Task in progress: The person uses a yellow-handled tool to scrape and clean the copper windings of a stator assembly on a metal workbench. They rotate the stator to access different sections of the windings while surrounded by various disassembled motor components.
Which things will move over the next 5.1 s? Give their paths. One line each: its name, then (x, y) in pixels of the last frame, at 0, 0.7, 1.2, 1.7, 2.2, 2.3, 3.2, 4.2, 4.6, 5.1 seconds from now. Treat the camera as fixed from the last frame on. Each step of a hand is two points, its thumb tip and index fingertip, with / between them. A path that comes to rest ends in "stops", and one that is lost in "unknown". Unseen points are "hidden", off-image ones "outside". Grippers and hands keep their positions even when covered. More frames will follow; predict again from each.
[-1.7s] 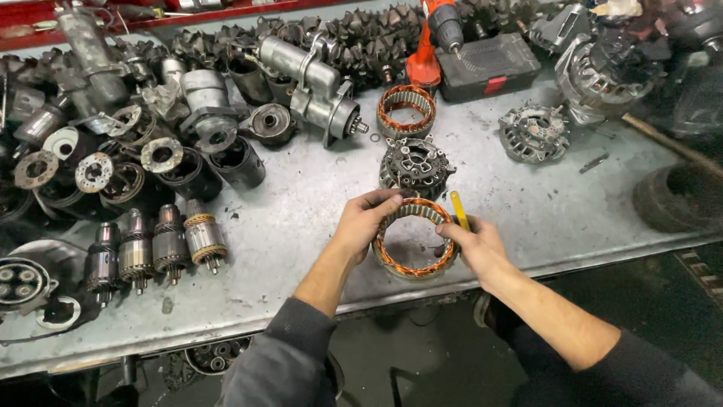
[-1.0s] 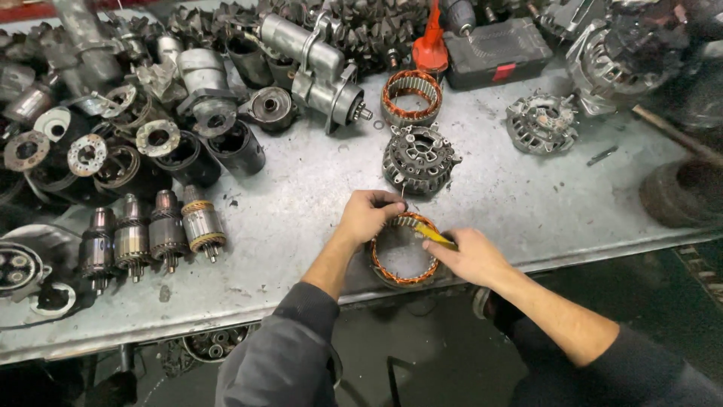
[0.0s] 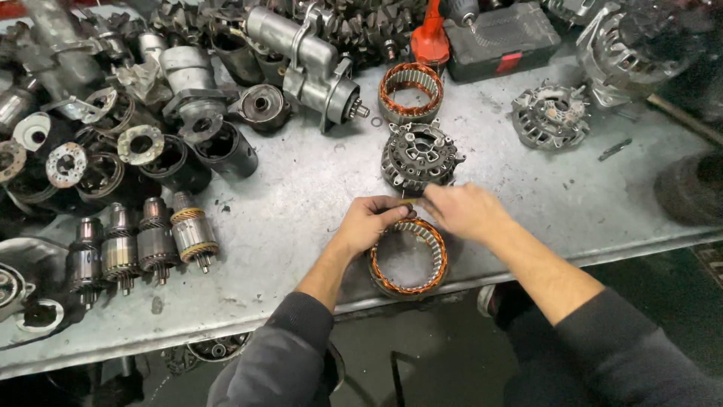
copper-wound stator ring: (408, 258) (408, 257) (409, 260) (413, 258) (414, 263) (416, 263) (421, 256) stops
yellow-handled scraper knife: (418, 201) (419, 197) (419, 203) (422, 202) (419, 205) (420, 205) (424, 189) (426, 207) (425, 200) (456, 169)
right hand: (423, 204)/(437, 200) (417, 201)/(436, 199) (417, 213)/(439, 208) (425, 210)/(445, 208) (423, 213)/(441, 211) (425, 212)/(444, 209) (429, 197)/(448, 198) (425, 216)/(446, 212) (425, 210)/(447, 206) (458, 175)/(475, 185)

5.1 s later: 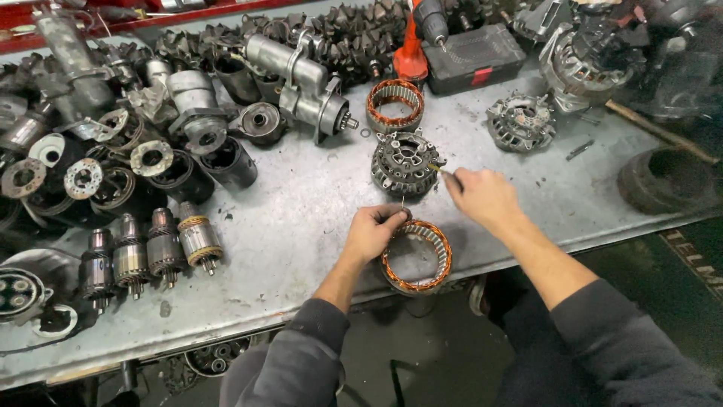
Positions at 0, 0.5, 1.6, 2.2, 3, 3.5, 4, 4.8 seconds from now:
copper-wound stator ring: (416, 258) (414, 257) (398, 243) (406, 246) (408, 245) (404, 242) (404, 245) (408, 249)
yellow-handled scraper knife: (442, 172) (432, 224) (423, 227) (428, 228) (446, 219) (442, 212) (444, 215) (445, 225)
left hand: (403, 215)/(405, 209) (399, 223)/(384, 247) (415, 201)/(403, 194) (408, 204)/(386, 194) (405, 199)/(404, 191) (388, 192)/(384, 184) (399, 207)/(399, 191) (417, 208)/(415, 199)
right hand: (443, 177)/(459, 186) (429, 250)/(427, 227) (399, 252)/(418, 220) (413, 251)/(425, 214) (441, 255)/(428, 217) (434, 243)/(431, 211) (437, 245)/(435, 211) (445, 252)/(441, 233)

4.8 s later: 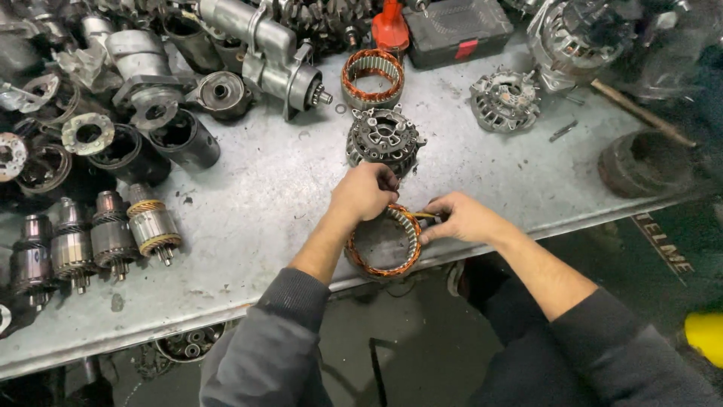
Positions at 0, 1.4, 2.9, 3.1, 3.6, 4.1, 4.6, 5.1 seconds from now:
copper-wound stator ring: (384, 241) (388, 253) (342, 221) (341, 216) (333, 218) (330, 225) (352, 238) (345, 232)
yellow-handled scraper knife: (423, 215) (414, 246) hidden hidden (396, 178) (395, 186) (412, 180) (429, 173)
left hand: (393, 197)/(391, 187) (347, 169)/(345, 165) (383, 197)/(361, 169) (379, 192)/(370, 187) (383, 184)/(374, 191) (376, 194)/(369, 204) (397, 230)/(387, 213) (389, 222)/(380, 208)
right hand: (423, 244)/(418, 222) (428, 279)/(429, 242) (379, 220)/(389, 188) (382, 225)/(384, 186) (398, 185)/(407, 183) (395, 191)/(411, 194) (421, 192)/(429, 195) (432, 182)/(448, 193)

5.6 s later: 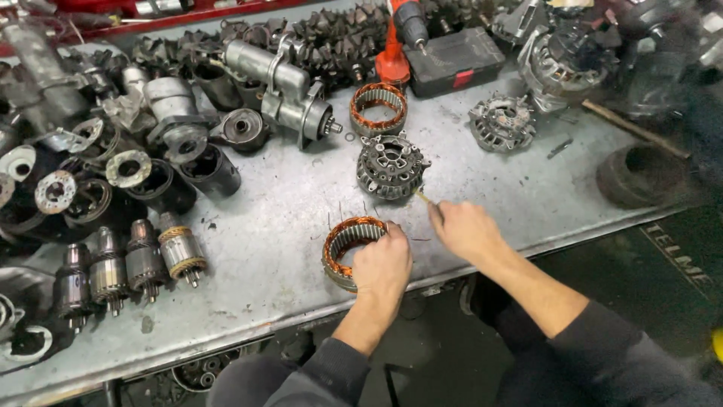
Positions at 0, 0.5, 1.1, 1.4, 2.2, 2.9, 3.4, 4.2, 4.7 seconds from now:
yellow-handled scraper knife: (427, 200) (423, 213) (445, 199) (443, 212) (425, 221) (416, 221) (435, 196) (414, 221) (433, 198)
left hand: (398, 242)/(390, 230) (408, 243)/(403, 238) (411, 241)/(407, 237) (412, 238)/(408, 231) (405, 227)/(401, 223) stops
right hand: (429, 207)/(445, 221) (427, 219)/(435, 224) (449, 206)/(460, 213) (447, 219)/(457, 224) (431, 227)/(445, 229) (420, 224)/(438, 225) (436, 201)/(452, 210) (419, 227)/(438, 229) (434, 206)/(452, 218)

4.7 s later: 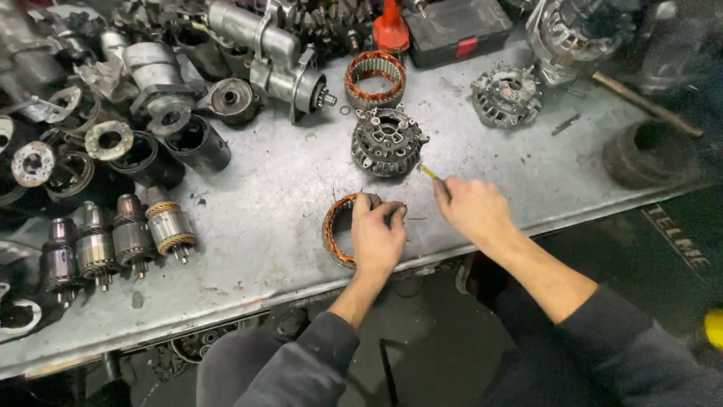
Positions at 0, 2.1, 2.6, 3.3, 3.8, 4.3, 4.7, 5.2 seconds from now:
copper-wound stator ring: (356, 231) (365, 224) (365, 226) (367, 222) (357, 219) (365, 232) (366, 241) (370, 234)
yellow-handled scraper knife: (432, 175) hidden hidden (594, 277) (387, 184) (403, 183) (401, 201) (406, 177)
left hand: (403, 207)/(400, 202) (417, 206)/(409, 192) (419, 226)/(405, 189) (371, 244)/(374, 195) (369, 200)/(366, 190) (386, 199)/(364, 210) (394, 217)/(372, 209) (385, 198)/(360, 207)

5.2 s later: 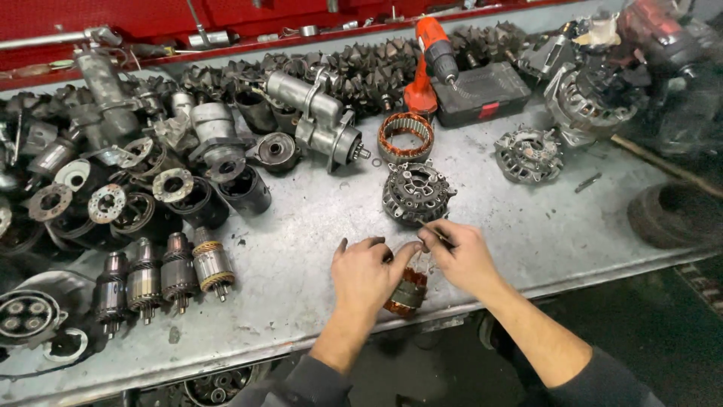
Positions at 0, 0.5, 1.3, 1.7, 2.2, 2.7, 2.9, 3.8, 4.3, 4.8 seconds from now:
copper-wound stator ring: (402, 288) (405, 293) (408, 297) (410, 294) (411, 288) (413, 293) (416, 295) (425, 297) (419, 300) (414, 318)
yellow-handled scraper knife: (435, 233) (426, 242) (441, 226) (432, 266) (459, 236) (478, 243) (471, 241) (488, 226) (446, 249) (488, 287)
left hand: (416, 254)/(392, 261) (404, 259)/(402, 254) (411, 265)/(411, 263) (418, 266)/(413, 258) (429, 263)/(422, 259) (449, 268)/(440, 263) (454, 270)/(444, 268) (444, 271)/(431, 276) (379, 259)/(387, 265) (354, 245)/(370, 264)
right hand: (422, 238)/(424, 232) (413, 249)/(409, 241) (441, 235)/(461, 245) (436, 259)/(455, 259) (462, 250)/(480, 254) (473, 255)/(491, 263) (475, 254)/(494, 261) (494, 231)/(504, 241) (482, 242)/(423, 258) (489, 350)/(441, 280)

